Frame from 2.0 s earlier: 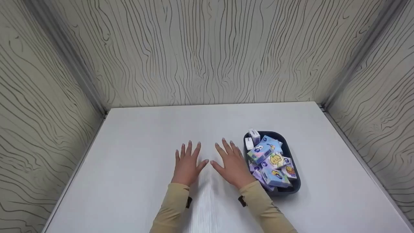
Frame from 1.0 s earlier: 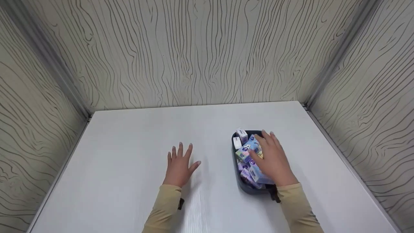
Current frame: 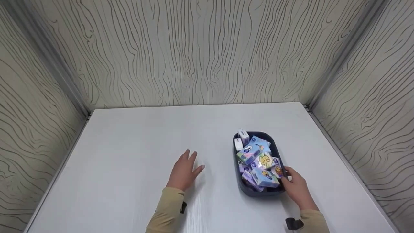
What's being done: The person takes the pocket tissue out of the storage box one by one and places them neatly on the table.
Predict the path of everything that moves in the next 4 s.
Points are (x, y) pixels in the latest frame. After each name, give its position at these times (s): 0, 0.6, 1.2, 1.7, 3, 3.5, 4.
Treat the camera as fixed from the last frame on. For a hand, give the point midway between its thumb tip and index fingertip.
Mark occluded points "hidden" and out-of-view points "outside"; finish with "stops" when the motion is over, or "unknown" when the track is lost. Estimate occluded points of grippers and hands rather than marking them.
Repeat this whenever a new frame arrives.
purple tissue pack with white cat: (251, 181) (251, 181) (251, 181) (251, 181) (252, 181) (254, 181) (248, 168)
left hand: (205, 165) (221, 167) (247, 175) (256, 183) (253, 183) (255, 183) (247, 172)

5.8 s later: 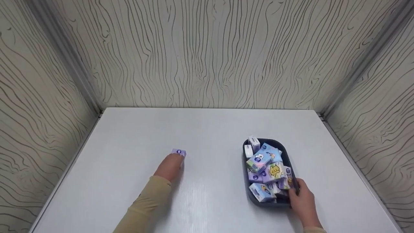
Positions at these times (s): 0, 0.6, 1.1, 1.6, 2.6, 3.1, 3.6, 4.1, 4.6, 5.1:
blue tissue pack with yellow moon: (262, 192) (262, 192) (262, 192) (262, 192) (269, 190) (267, 190) (261, 185) (236, 167) (206, 165) (198, 154)

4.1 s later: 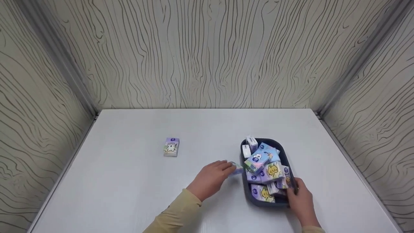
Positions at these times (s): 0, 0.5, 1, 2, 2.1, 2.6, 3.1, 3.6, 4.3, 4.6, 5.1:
blue tissue pack with yellow moon: (234, 169) (204, 166) (195, 155) (186, 143) (186, 143) (185, 147) stops
blue tissue pack with white cartoon figure: (257, 161) (257, 161) (257, 161) (257, 161) (257, 161) (257, 161) (257, 161) (259, 160) (260, 160) (261, 160) (249, 145)
left hand: (235, 178) (211, 179) (203, 168) (195, 154) (195, 154) (213, 153) (252, 165) (264, 172) (264, 173) (264, 172) (253, 159)

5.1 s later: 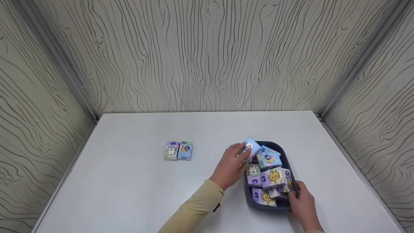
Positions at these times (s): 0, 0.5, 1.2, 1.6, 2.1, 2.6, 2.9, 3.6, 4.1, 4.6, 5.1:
blue tissue pack with white cartoon figure: (250, 148) (222, 150) (212, 158) (210, 157) (204, 152) (198, 149) stops
left hand: (254, 162) (230, 161) (219, 170) (218, 170) (213, 165) (207, 162) (206, 162) (250, 164) (283, 180) stops

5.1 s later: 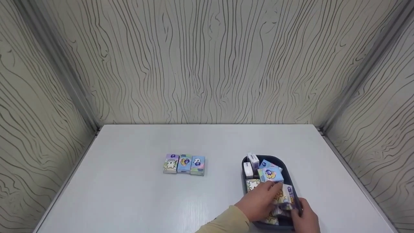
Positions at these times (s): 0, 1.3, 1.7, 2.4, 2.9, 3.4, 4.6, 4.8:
purple tissue pack with yellow cat: (277, 195) (236, 163) (222, 167) (217, 173) (215, 174) (213, 166) stops
left hand: (283, 199) (242, 167) (228, 170) (226, 184) (223, 190) (222, 183) (226, 172) (233, 165)

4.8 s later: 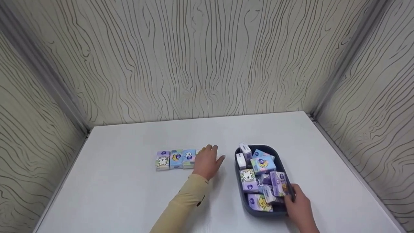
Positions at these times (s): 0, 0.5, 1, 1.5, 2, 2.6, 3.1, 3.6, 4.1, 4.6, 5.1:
purple tissue pack with yellow cat: (245, 151) (245, 151) (247, 153) (248, 155) (238, 147) (223, 159) (227, 164) (227, 163) (220, 155) (216, 154) (214, 154)
left hand: (226, 157) (252, 155) (256, 159) (255, 161) (244, 153) (230, 164) (232, 174) (236, 178) (231, 169) (227, 167) (232, 162)

